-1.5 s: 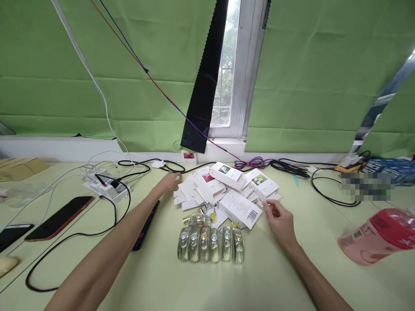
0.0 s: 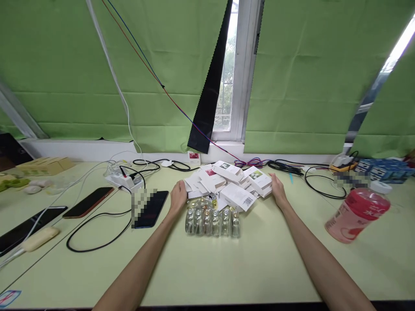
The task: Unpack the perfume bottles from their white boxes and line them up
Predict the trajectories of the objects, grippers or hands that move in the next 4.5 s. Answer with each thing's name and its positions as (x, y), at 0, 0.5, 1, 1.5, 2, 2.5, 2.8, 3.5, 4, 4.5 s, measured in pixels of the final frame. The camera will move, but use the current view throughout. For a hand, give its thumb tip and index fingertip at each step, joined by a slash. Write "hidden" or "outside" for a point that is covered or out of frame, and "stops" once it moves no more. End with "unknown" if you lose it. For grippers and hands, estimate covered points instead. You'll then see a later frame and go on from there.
left hand: (182, 180)/(186, 183) (184, 183)/(187, 186) (180, 189)/(180, 188) (183, 192)/(184, 195) stops
right hand: (272, 173)/(267, 175) (270, 177)/(265, 177) (277, 194)/(278, 188) (272, 196)/(273, 192) stops

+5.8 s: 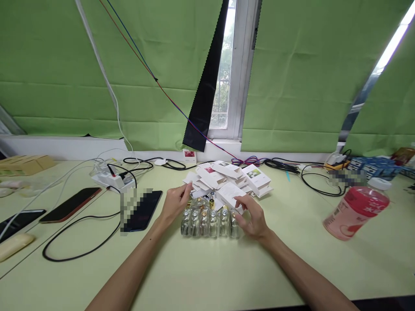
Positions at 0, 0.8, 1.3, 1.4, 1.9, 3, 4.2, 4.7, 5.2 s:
white perfume box with white flower picture on green: (232, 195) (232, 195) (232, 195) (232, 195) (234, 196) (236, 196) (241, 180) (234, 176) (232, 177)
left hand: (192, 185)/(193, 194) (197, 189)/(196, 200) (196, 189)/(196, 201) (195, 188)/(196, 199) (192, 186)/(196, 197) (193, 186)/(196, 197) (195, 182)/(197, 195) (237, 173)/(232, 182) (237, 180)/(233, 181)
right hand: (237, 212)/(234, 200) (227, 217)/(226, 203) (226, 216)/(227, 202) (233, 207)/(232, 198) (247, 191)/(246, 192) (248, 188)/(249, 192) (259, 181)/(260, 182) (241, 188)/(246, 184) (233, 198)/(235, 194)

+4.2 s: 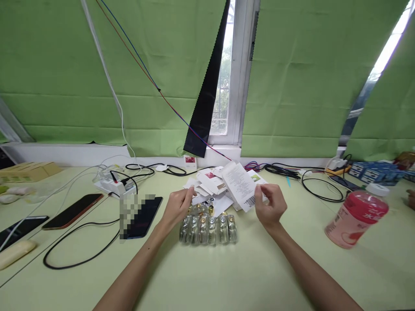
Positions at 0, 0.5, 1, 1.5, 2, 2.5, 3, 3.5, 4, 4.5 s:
white perfume box with white flower picture on green: (241, 186) (234, 182) (232, 183) (230, 180) (232, 180) (227, 175) (226, 174) (227, 176) (226, 179) (228, 180)
left hand: (195, 188)/(197, 201) (236, 180)/(231, 188) (236, 187)/(232, 187) (235, 188)/(231, 185) (235, 189)/(232, 187) (230, 184)/(227, 179) (221, 181)/(220, 174) (223, 183)/(222, 174) (222, 182)/(217, 173) (223, 185)/(218, 173)
right hand: (257, 188)/(259, 188) (240, 194)/(244, 190) (232, 205)/(234, 200) (231, 208)/(228, 201) (232, 208)/(227, 202) (235, 208)/(239, 198) (244, 196)/(246, 183) (243, 198)/(246, 181) (243, 198)/(239, 184) (243, 196)/(242, 183)

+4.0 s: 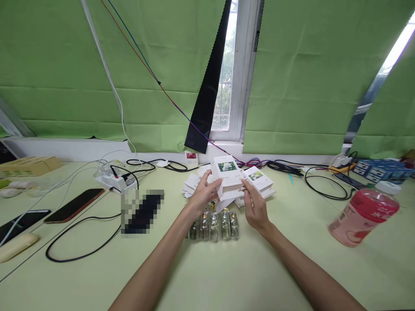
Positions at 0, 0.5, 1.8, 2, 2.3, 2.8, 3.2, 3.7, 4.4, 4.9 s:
left hand: (224, 178)/(219, 168) (225, 181)/(219, 168) (226, 182)/(215, 165) (229, 186)/(225, 168) (230, 192)/(226, 170) (229, 189)/(227, 170) (229, 188)/(227, 172) (229, 188)/(227, 171) (232, 195)/(227, 172) (230, 190)/(223, 173)
right hand: (246, 194)/(242, 180) (245, 193)/(244, 179) (245, 192)/(242, 180) (245, 191)/(243, 179) (245, 192)/(243, 179) (244, 192)/(245, 179) (245, 193)/(242, 179) (244, 194)/(243, 178) (246, 193)/(243, 177) (236, 201)/(238, 179)

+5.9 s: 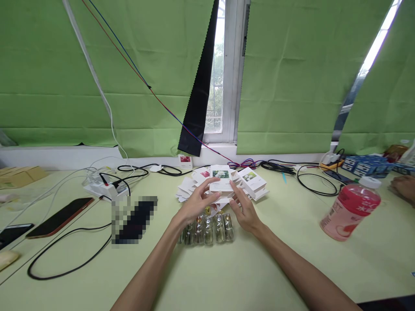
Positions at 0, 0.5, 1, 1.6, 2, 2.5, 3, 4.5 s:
left hand: (222, 192)/(222, 180) (223, 193)/(223, 179) (223, 191)/(222, 179) (227, 208)/(222, 175) (225, 200)/(220, 173) (224, 196)/(220, 174) (224, 199)/(220, 173) (226, 199)/(221, 173)
right hand: (231, 200)/(230, 181) (235, 197)/(230, 182) (236, 195)/(231, 181) (236, 194)/(232, 180) (237, 194)/(231, 181) (233, 197)/(232, 180) (232, 196)/(235, 180) (231, 197)/(233, 197)

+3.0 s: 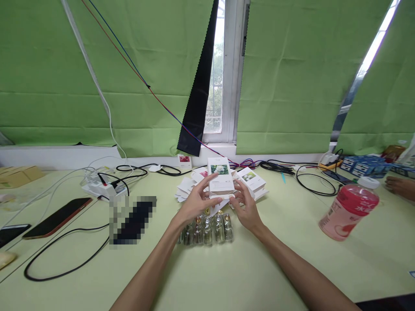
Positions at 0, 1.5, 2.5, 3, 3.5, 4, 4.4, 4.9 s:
right hand: (231, 197)/(234, 180) (230, 197)/(233, 198) stops

